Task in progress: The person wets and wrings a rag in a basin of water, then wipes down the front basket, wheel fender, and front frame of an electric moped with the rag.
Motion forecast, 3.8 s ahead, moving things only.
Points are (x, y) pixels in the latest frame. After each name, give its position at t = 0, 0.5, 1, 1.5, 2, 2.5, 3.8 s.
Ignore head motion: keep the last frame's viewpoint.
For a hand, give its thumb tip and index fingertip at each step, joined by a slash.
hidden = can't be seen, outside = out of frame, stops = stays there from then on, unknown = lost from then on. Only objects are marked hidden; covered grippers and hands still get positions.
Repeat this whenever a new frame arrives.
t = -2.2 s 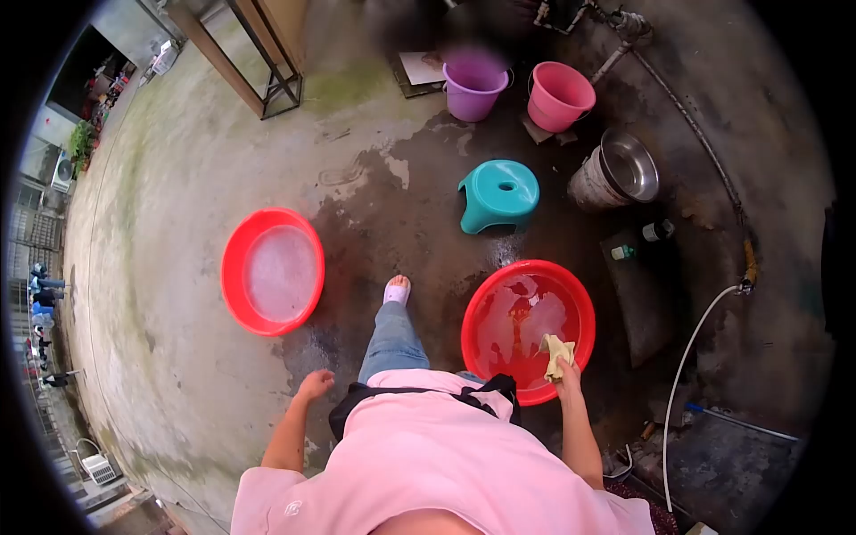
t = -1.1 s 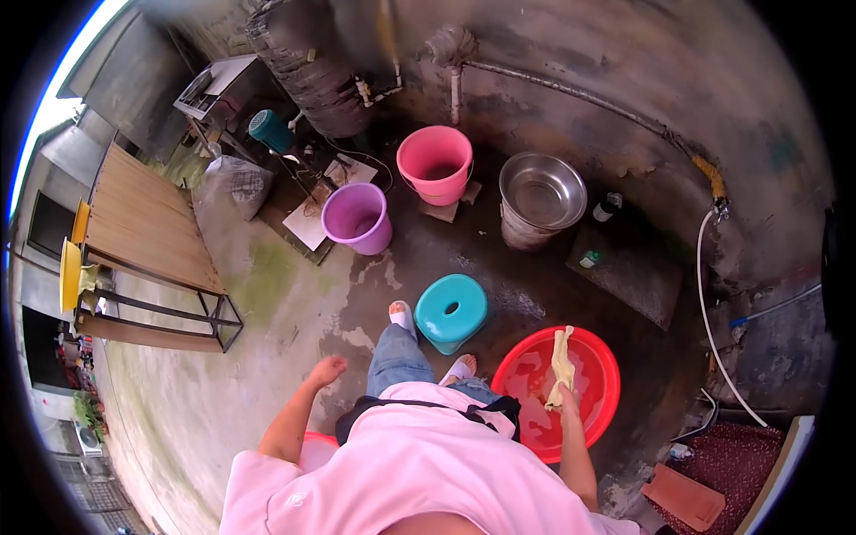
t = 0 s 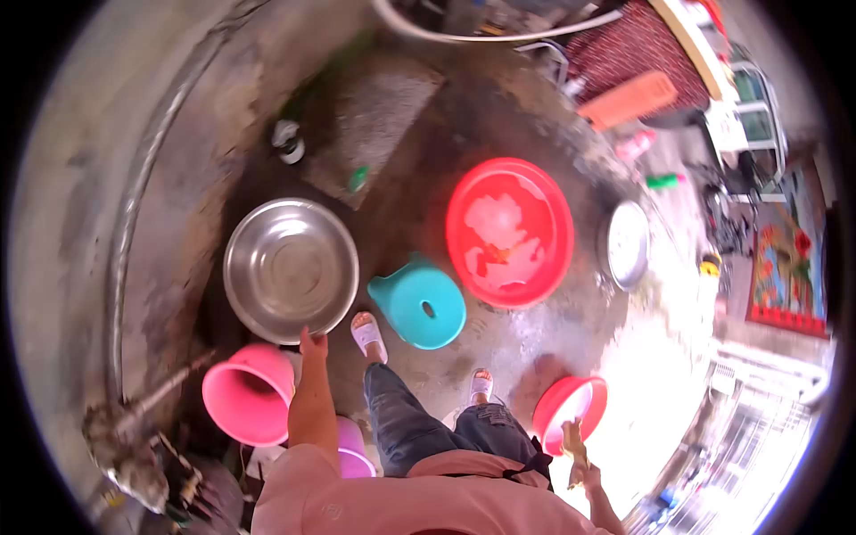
yellow rag: (575, 448) (530, 489) (528, 484) (539, 500) (567, 485) (531, 439) (556, 513)
shiny steel basin: (290, 270) (292, 283) (472, 276) (628, 364) (635, 449) (657, 500) (641, 423)
left hand: (303, 324)/(308, 324) (303, 327)/(310, 323) (458, 363)/(453, 349) (631, 373)/(628, 367) (656, 419)/(652, 421) (651, 472)/(646, 475) (635, 440)/(630, 438)
right hand: (577, 467)/(575, 465) (527, 504)/(526, 504) (520, 496)/(516, 495) (534, 504)/(532, 503) (561, 486)/(556, 487) (537, 437)/(529, 436) (556, 513)/(549, 513)

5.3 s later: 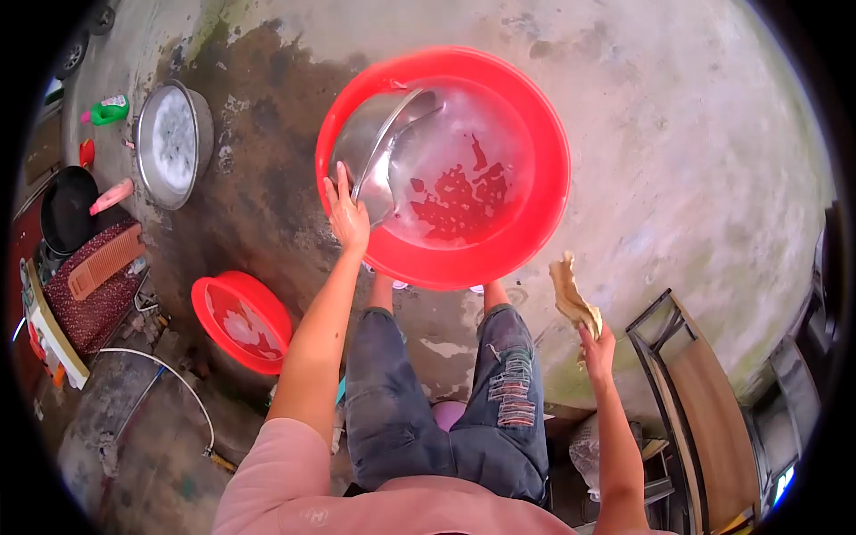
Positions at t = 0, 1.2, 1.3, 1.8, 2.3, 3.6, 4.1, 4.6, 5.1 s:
yellow rag: (575, 300) (433, 204) (431, 210) (404, 254) (234, 450) hidden hidden hidden hidden
shiny steel basin: (381, 154) (448, 189) (447, 197) (425, 232) (243, 414) hidden hidden hidden hidden
left hand: (358, 203)/(340, 163) (389, 214)/(387, 216) (384, 222)/(383, 223) (360, 275)/(357, 272) (166, 448)/(170, 418) unknown
right hand: (582, 325)/(585, 315) (514, 163)/(522, 170) (514, 169)/(521, 176) (507, 197)/(514, 205) (452, 499)/(512, 425) unknown

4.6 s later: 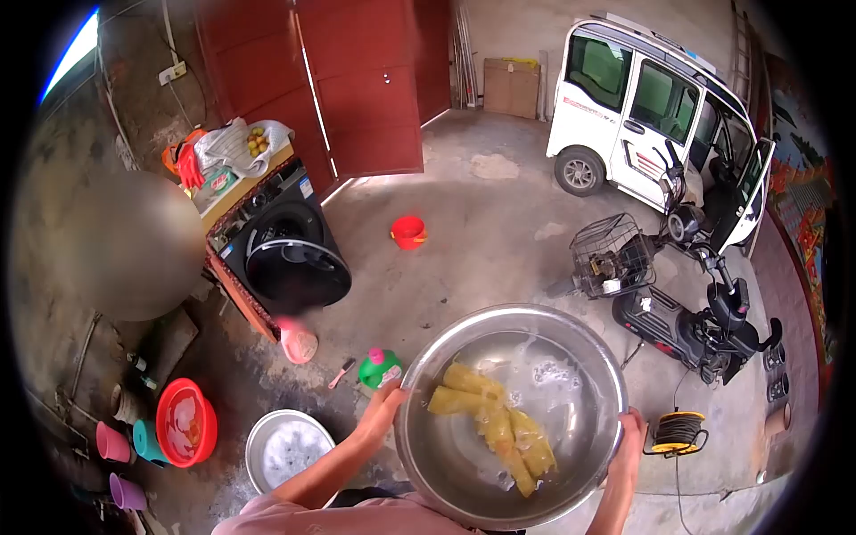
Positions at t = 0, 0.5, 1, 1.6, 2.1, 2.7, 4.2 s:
yellow rag: (496, 420) (521, 252) (506, 159) (517, 116) (529, 107) (566, 116) (551, 235)
shiny steel basin: (511, 416) (527, 252) (507, 163) (515, 119) (529, 109) (567, 118) (548, 245)
left hand: (404, 390)/(410, 390) (445, 231)/(446, 244) (444, 136)/(445, 145) (464, 97)/(467, 102) (497, 84)/(501, 90) (550, 93)/(552, 100) (549, 223)/(544, 226)
right hand: (629, 415)/(627, 410) (608, 239)/(610, 248) (570, 162)/(567, 167) (554, 112)/(556, 122) (564, 113)/(564, 121) (587, 128)/(589, 135) (554, 242)/(561, 240)

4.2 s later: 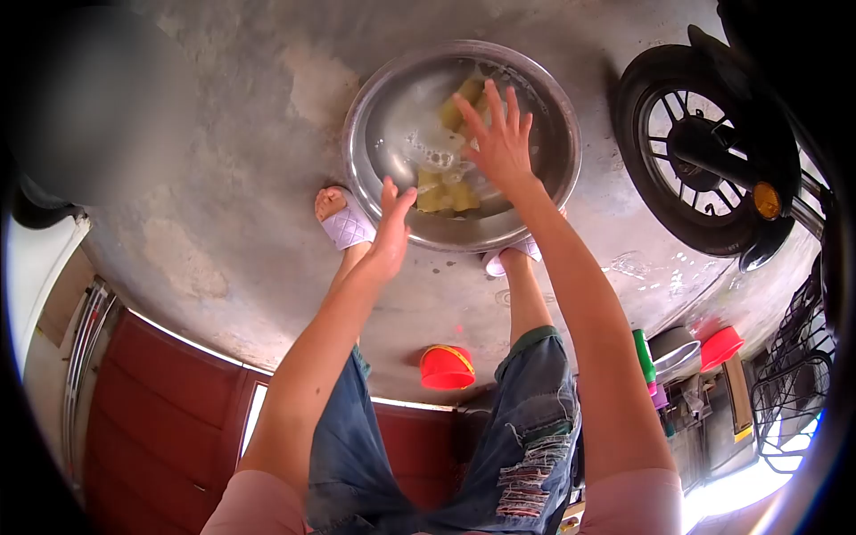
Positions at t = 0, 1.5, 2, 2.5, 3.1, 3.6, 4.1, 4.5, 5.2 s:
yellow rag: (452, 158) (436, 359) (498, 441) outside hidden hidden hidden hidden hidden
left hand: (405, 185)/(385, 177) (416, 307)/(463, 299) (435, 349)/(462, 331) (506, 527)/(528, 503) unknown
right hand: (483, 144)/(468, 107) (428, 335)/(443, 322) (443, 377)/(437, 374) outside unknown

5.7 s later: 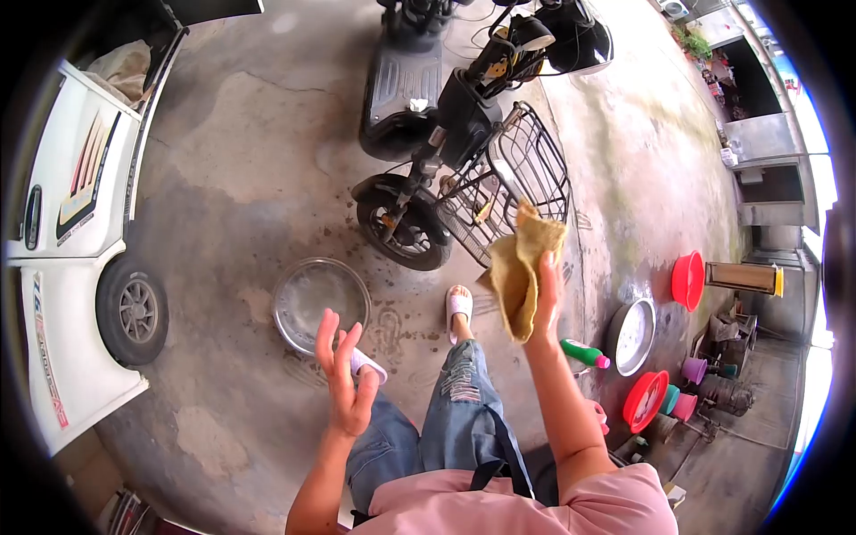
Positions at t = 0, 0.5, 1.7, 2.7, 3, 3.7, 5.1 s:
yellow rag: (523, 270) (515, 175) (539, 194) (527, 127) (543, 170) (583, 298) (564, 117)
left hand: (378, 376)/(358, 327) (511, 142)/(492, 129) (499, 129)/(494, 140) (494, 133)/(488, 144) (495, 133)/(489, 144) (497, 133)/(493, 145) (500, 131)/(497, 144)
right hand: (537, 255)/(517, 238) (511, 198)/(518, 165) (553, 212)/(547, 193) (538, 147)/(530, 130) (555, 191)/(551, 174) (585, 304)/(578, 295) (571, 140)/(570, 123)

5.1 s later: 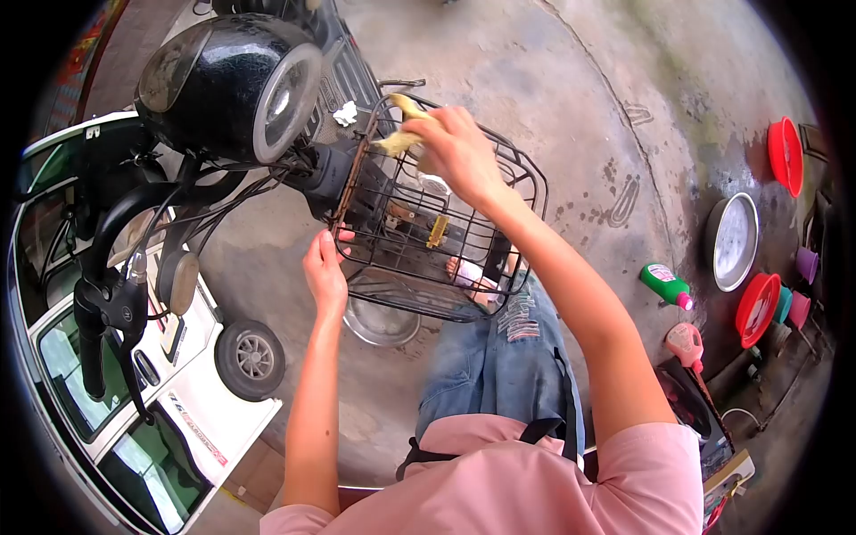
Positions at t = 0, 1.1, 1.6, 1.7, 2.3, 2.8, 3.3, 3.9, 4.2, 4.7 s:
yellow rag: (404, 126) (453, 117) (525, 164) (550, 202) (372, 106) (524, 156) (533, 146) (526, 274) (580, 297) (482, 196)
black wire basket lid: (441, 209) (441, 209) (441, 209) (441, 209) (441, 209) (441, 209) (441, 209) (443, 206) (472, 215) (495, 175)
left hand: (324, 232)/(344, 229) (325, 232)/(344, 229) (321, 234)/(342, 227) (322, 233)/(343, 227) (337, 230)/(345, 228) (332, 231)/(344, 228) (338, 229)/(345, 228) (336, 230)/(345, 230) (355, 249)/(319, 223) (425, 297)/(400, 189)
right hand: (440, 148)/(418, 129) (477, 140)/(460, 119) (537, 183)/(524, 157) (559, 221)/(549, 197) (377, 99)/(383, 96) (530, 169)/(530, 168) (543, 162)/(547, 159) (519, 287)/(524, 282) (574, 310)/(585, 302) (492, 196)/(494, 186)

